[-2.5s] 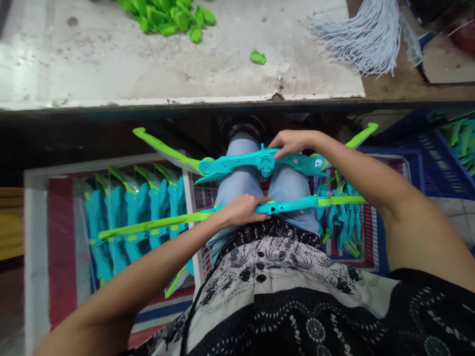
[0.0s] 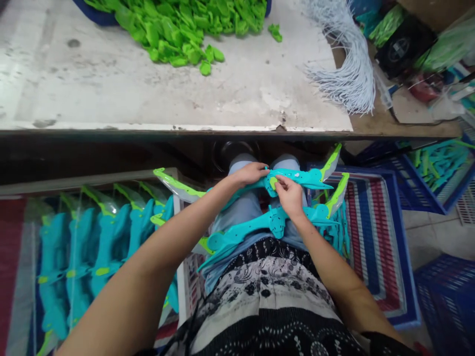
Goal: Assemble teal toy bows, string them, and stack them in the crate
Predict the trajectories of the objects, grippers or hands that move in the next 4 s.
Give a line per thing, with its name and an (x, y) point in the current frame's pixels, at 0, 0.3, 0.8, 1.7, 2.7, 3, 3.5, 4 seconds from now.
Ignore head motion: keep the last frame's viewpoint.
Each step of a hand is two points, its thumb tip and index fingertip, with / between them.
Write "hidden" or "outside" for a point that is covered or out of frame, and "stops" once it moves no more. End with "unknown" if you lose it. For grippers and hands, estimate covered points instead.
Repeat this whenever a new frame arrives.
small green plastic cap: hidden hidden hidden hidden (281, 193) (281, 222) (276, 227) (282, 225)
left hand: (270, 171)/(271, 172) (272, 174)/(271, 169) (275, 178)/(270, 168) (268, 163)/(265, 155) (276, 200)/(273, 200) (271, 209)/(272, 208) (278, 220)/(273, 210) (281, 218)/(272, 211)
right hand: (274, 182)/(271, 176) (274, 179)/(272, 177) (270, 182)/(284, 169) (270, 181)/(273, 168) (278, 194)/(276, 197) (280, 221)/(279, 222) (275, 227)/(282, 214) (273, 226)/(277, 207)

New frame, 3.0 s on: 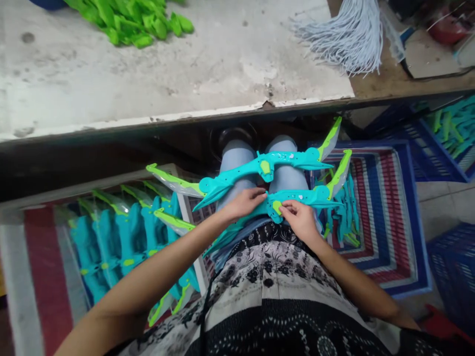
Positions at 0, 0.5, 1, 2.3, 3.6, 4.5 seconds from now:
teal toy bow with green tips: (265, 165) (265, 165) (265, 165) hidden (251, 166) (251, 166)
teal toy bow with green tips: (276, 206) (275, 207) (276, 206) hidden (265, 195) (288, 195)
small green plastic cap: (265, 166) (265, 166) (265, 166) hidden (251, 164) (251, 164)
small green plastic cap: (278, 207) (275, 212) (278, 211) hidden hidden (271, 200)
white bow string: hidden hidden hidden hidden (384, 77) (373, 127)
white bow string: hidden hidden hidden hidden (388, 66) (392, 111)
left hand: (269, 194)/(271, 193) (277, 205)/(273, 195) (280, 203)/(273, 196) unknown
right hand: (279, 206)/(279, 206) (276, 212)/(282, 199) (272, 211)/(277, 192) unknown

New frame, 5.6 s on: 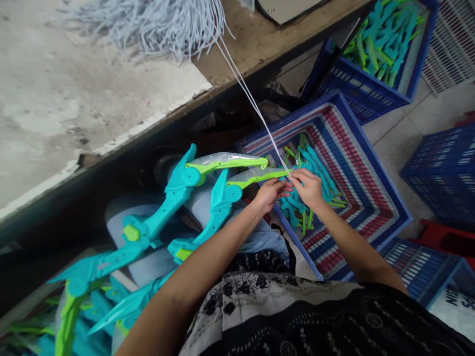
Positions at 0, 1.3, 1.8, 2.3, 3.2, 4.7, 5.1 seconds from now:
teal toy bow with green tips: (135, 235) (135, 235) (135, 235) (135, 235) (147, 232) (159, 213) (158, 214)
teal toy bow with green tips: (184, 253) (183, 263) stops
white bow string: (260, 117) (230, 245) (234, 239) stops
white bow string: (249, 91) (242, 106) (236, 102) (240, 98) (93, 243) (12, 322) (29, 313)
left hand: (289, 181)/(290, 182) (155, 310)/(162, 292) (257, 179)/(261, 171) (264, 172)/(265, 164) unknown
right hand: (290, 176)/(286, 177) (292, 163)/(289, 161) (263, 156)/(258, 154) (258, 161)/(254, 162) (263, 153)/(255, 127) (152, 223)/(143, 222) (152, 224)/(142, 222)

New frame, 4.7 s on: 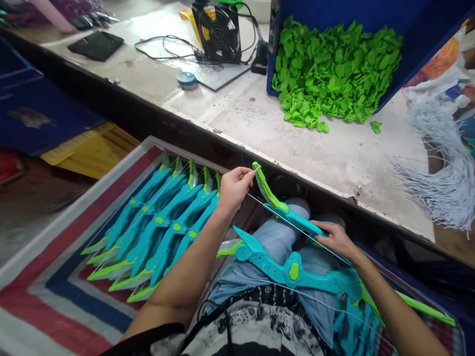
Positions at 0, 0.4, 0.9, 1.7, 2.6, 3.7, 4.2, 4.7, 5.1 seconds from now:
teal toy bow with green tips: (318, 232) (318, 233) (315, 232) (304, 234) (298, 239) (321, 241) (327, 246) (328, 248) (332, 250)
white bow string: (298, 228) (295, 228) (293, 230) (278, 235) (258, 163) (350, 262) (362, 265) (364, 266) (373, 266)
left hand: (258, 172)/(254, 176) (255, 171)/(253, 174) (257, 171)/(253, 167) (247, 179)/(249, 177) (254, 176)/(261, 179) (252, 165)/(247, 171) (260, 172)/(261, 170) (266, 173)/(268, 173) (285, 164)/(286, 165)
right hand: (318, 236)/(306, 224) (317, 236)/(306, 224) (315, 236)/(306, 223) (250, 177)/(253, 180) (282, 133)/(284, 138) (254, 172)/(247, 165) (261, 169)/(259, 173) (269, 171)/(266, 175) (291, 163)/(289, 166)

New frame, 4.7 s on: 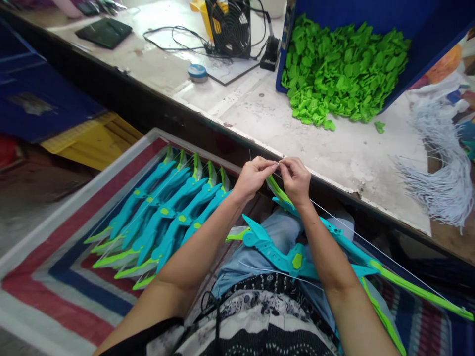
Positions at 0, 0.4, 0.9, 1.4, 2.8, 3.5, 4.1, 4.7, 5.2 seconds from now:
teal toy bow with green tips: (297, 261) (297, 261) (297, 261) (301, 260) (307, 276) (311, 281) (311, 281) (293, 287) (293, 279)
white bow string: (297, 278) (297, 278) (297, 278) (287, 277) (295, 316) (288, 294) (288, 291) (265, 289) (275, 266)
white bow string: (373, 247) (377, 248) (371, 233) stops
left hand: (278, 166)/(279, 166) (295, 158)/(296, 159) (199, 205)/(196, 210) (254, 260)/(248, 271) (233, 248)/(235, 239) (228, 199)/(220, 192) (232, 200)/(227, 188) (234, 200)/(228, 191) (235, 193)/(234, 188)
right hand: (281, 164)/(278, 168) (301, 157)/(298, 160) (295, 179)/(291, 173) (235, 240)/(232, 230) (255, 237)/(247, 221) (258, 237)/(251, 223) (257, 237)/(251, 222) (241, 200)/(236, 195) (262, 156)/(261, 161)

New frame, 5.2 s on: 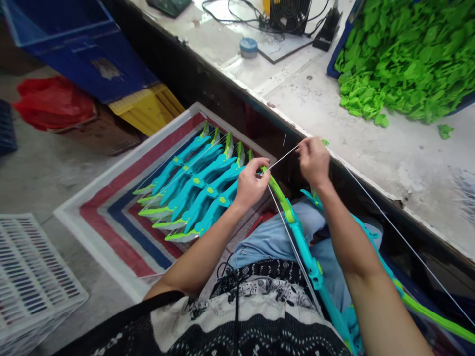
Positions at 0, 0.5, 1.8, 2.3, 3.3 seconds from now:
teal toy bow with green tips: (312, 269) (319, 270) (336, 275) (332, 273) (326, 282)
white bow string: (297, 252) (304, 260) (321, 262) (320, 262) (303, 258)
left hand: (271, 174)/(271, 169) (288, 165)/(283, 163) (291, 163)/(288, 164) (290, 175)/(292, 177) (287, 177)/(283, 182)
right hand: (304, 141)/(301, 147) (279, 175)/(273, 177) (292, 169)/(285, 163) (292, 169)/(287, 173) (292, 178)/(287, 184)

